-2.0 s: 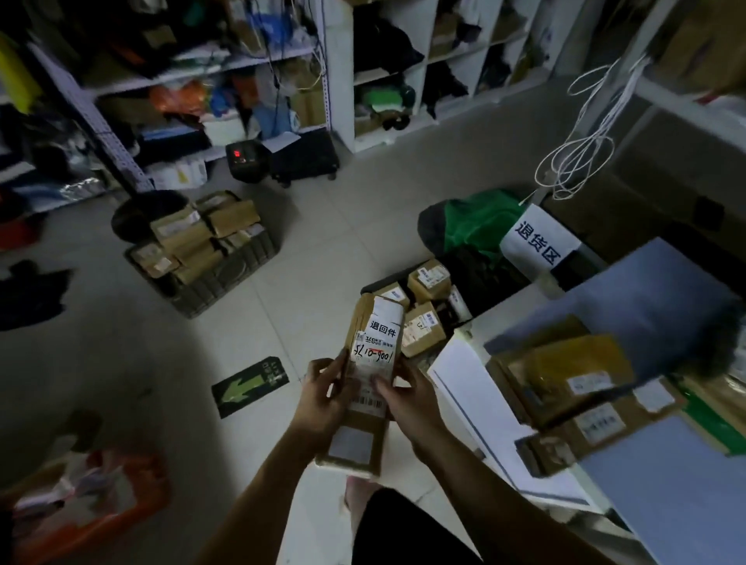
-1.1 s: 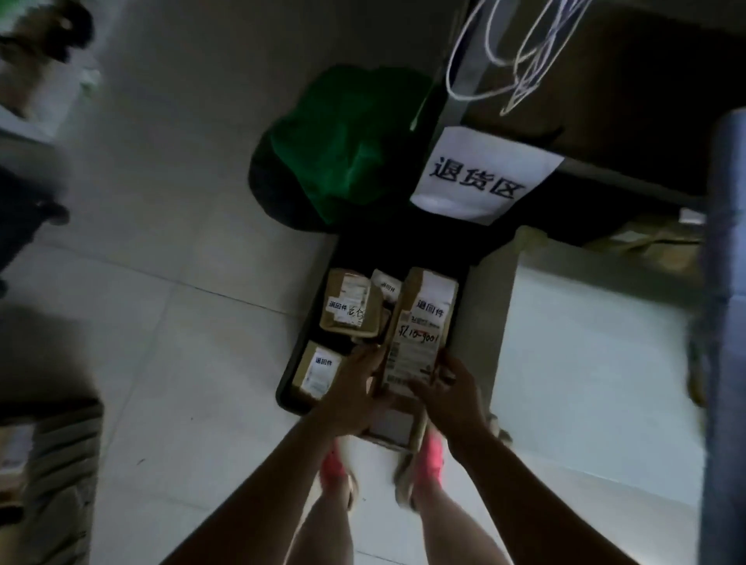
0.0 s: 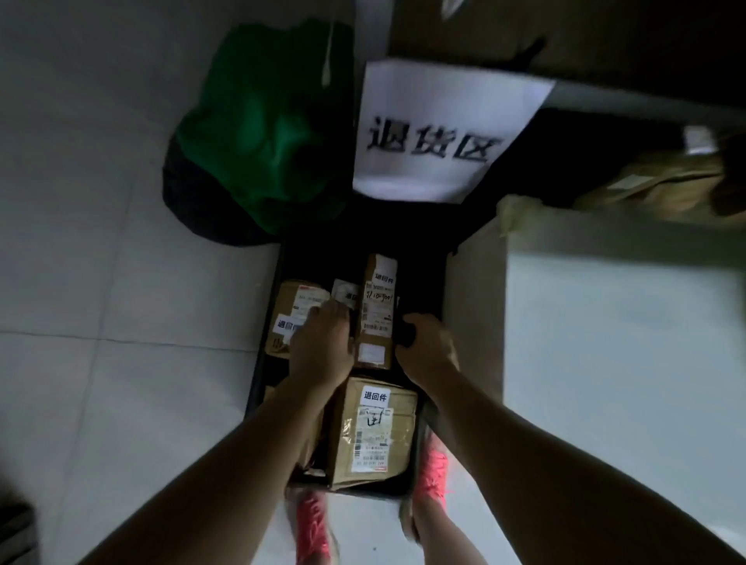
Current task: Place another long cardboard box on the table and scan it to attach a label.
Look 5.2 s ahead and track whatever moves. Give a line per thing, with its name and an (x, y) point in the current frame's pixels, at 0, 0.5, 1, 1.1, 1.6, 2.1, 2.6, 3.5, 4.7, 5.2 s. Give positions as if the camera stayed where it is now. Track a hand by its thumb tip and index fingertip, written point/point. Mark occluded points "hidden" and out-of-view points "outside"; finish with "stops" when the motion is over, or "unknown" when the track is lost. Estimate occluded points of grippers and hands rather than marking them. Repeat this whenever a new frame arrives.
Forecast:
right hand: (398, 344)/(401, 322) outside unknown

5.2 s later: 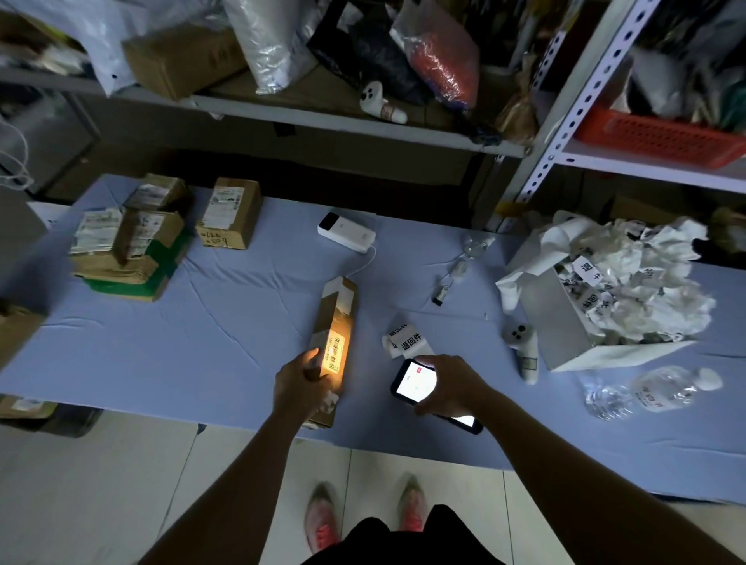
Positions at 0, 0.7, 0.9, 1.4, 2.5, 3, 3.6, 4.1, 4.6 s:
long narrow cardboard box: (332, 352) (333, 351) (331, 348) (328, 339) (337, 336) (343, 332) (351, 334) (345, 327) (345, 327)
black handheld phone scanner: (436, 396) (448, 398) (455, 394) (464, 381) (464, 379) (479, 380) (486, 378) stops
roll of white return labels: (407, 344) (407, 344) (407, 344) (407, 344) (407, 344) (407, 344) (407, 344) (404, 357) (390, 364)
left hand: (332, 373)/(319, 351) (335, 373)/(322, 348) (335, 370)/(320, 345) (326, 360)/(316, 338) (346, 357)/(326, 349) (349, 353)/(329, 344) (355, 352)/(340, 347) (408, 327)/(404, 327) (385, 333)/(388, 334)
right hand: (411, 409)/(417, 355) (421, 414)/(427, 364) (429, 411)/(430, 363) (439, 402)/(436, 349) (439, 399)/(434, 350) (455, 387)/(467, 350) (441, 366)/(458, 334) (416, 343)/(408, 344) (389, 335)/(382, 336)

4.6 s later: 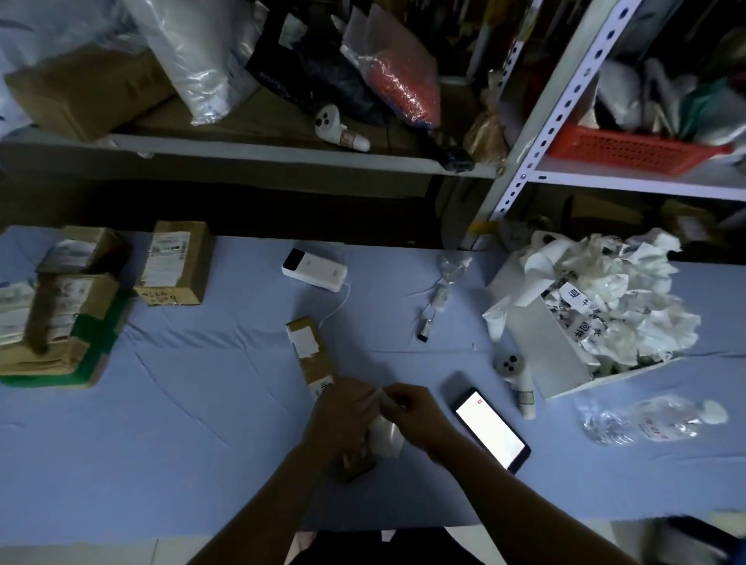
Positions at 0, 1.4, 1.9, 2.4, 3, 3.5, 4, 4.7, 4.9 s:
long narrow cardboard box: (324, 387) (324, 387) (324, 387) (328, 397) (322, 406) (230, 501) outside outside outside
roll of white return labels: (385, 429) (405, 402) stops
white return sticker: hidden (317, 352) (315, 362) (316, 367) (314, 376) (220, 454) outside outside outside
left hand: (375, 395)/(377, 394) (329, 367)/(319, 350) (308, 365)/(301, 352) (306, 364)/(302, 360) (306, 396)/(308, 387) (216, 492)/(205, 465) outside outside outside
right hand: (380, 398)/(373, 402) (336, 346)/(340, 327) (331, 359)/(332, 355) (335, 359)/(326, 363) (323, 392)/(315, 382) (244, 481)/(225, 458) outside outside outside

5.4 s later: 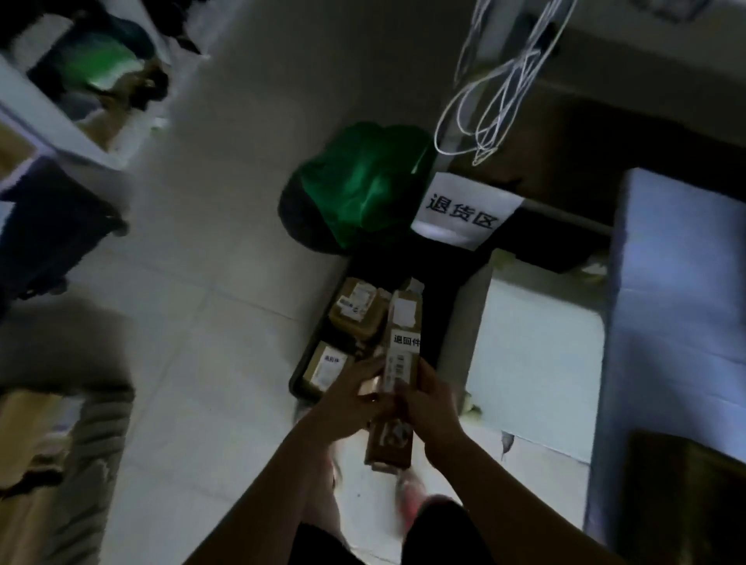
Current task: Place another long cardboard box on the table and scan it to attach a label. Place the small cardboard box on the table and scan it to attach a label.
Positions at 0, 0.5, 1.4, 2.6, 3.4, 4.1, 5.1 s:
long narrow cardboard box: (396, 380) (407, 327) (424, 318) hidden hidden hidden hidden
white return sticker: (404, 340) (413, 306) hidden hidden hidden hidden hidden
left hand: (394, 398)/(401, 364) (400, 338)/(409, 315) (401, 295)/(405, 277) outside outside outside outside
right hand: (397, 382)/(399, 357) (404, 334)/(408, 316) (424, 311)/(427, 304) outside outside outside outside

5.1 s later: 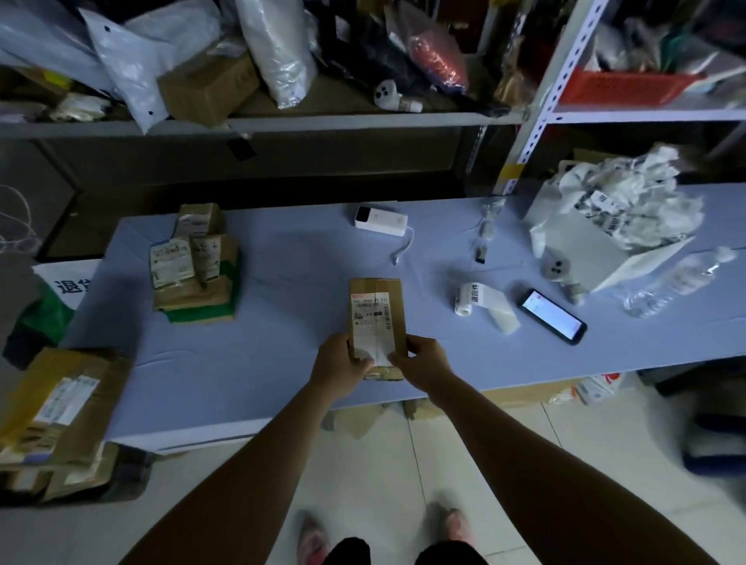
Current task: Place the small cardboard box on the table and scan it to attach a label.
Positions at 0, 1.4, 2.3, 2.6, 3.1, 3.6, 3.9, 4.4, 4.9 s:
small cardboard box with white shipping label: (378, 327) (463, 314) (442, 313) (409, 310) (406, 311) (416, 309) stops
black handheld phone scanner: (552, 316) (550, 310) (520, 297) (518, 308) (524, 312) (545, 319) (535, 313) stops
left hand: (370, 358)/(366, 344) (489, 335)/(440, 312) (469, 337)/(420, 318) (436, 335)/(387, 315) (423, 331)/(383, 312) (429, 315)/(399, 310) (463, 291)/(451, 290) (481, 292)/(471, 294) (473, 279)/(475, 288)
right hand: (392, 355)/(393, 340) (525, 315)/(536, 292) (501, 306)/(499, 281) (504, 329)/(486, 285) (503, 330)/(494, 286) (523, 320)/(533, 298) (513, 313)/(524, 284) (476, 290)/(482, 294) (476, 277)/(477, 285)

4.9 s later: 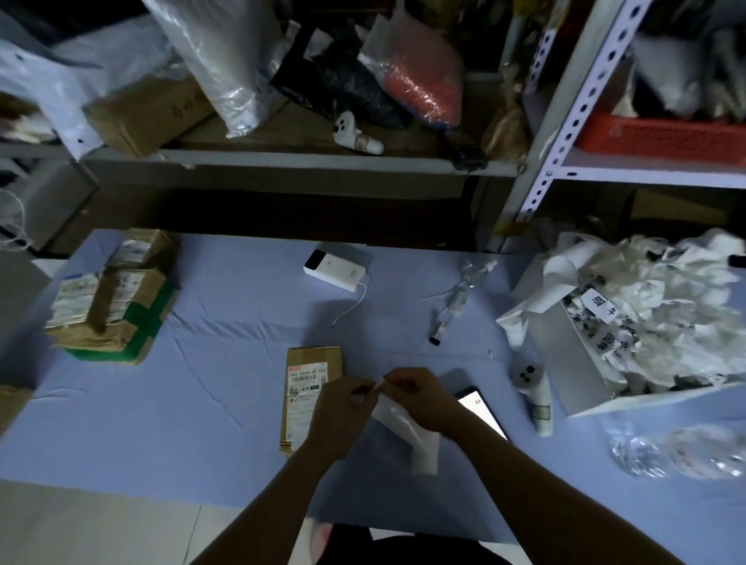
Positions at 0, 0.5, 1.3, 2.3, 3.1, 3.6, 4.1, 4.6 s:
small cardboard box with white shipping label: (310, 397) (310, 397) (310, 397) (312, 401) (272, 411) outside outside outside
white return sticker: hidden (326, 368) (294, 401) (305, 426) (272, 436) outside outside outside
left hand: (378, 385)/(379, 397) (321, 368)/(325, 370) (280, 399)/(281, 398) (297, 420)/(296, 410) (258, 448)/(248, 422) outside outside outside
right hand: (384, 383)/(383, 394) (416, 398)/(425, 377) (305, 396)/(312, 380) (320, 421)/(320, 417) (294, 434)/(283, 417) (16, 555)/(18, 511) outside outside

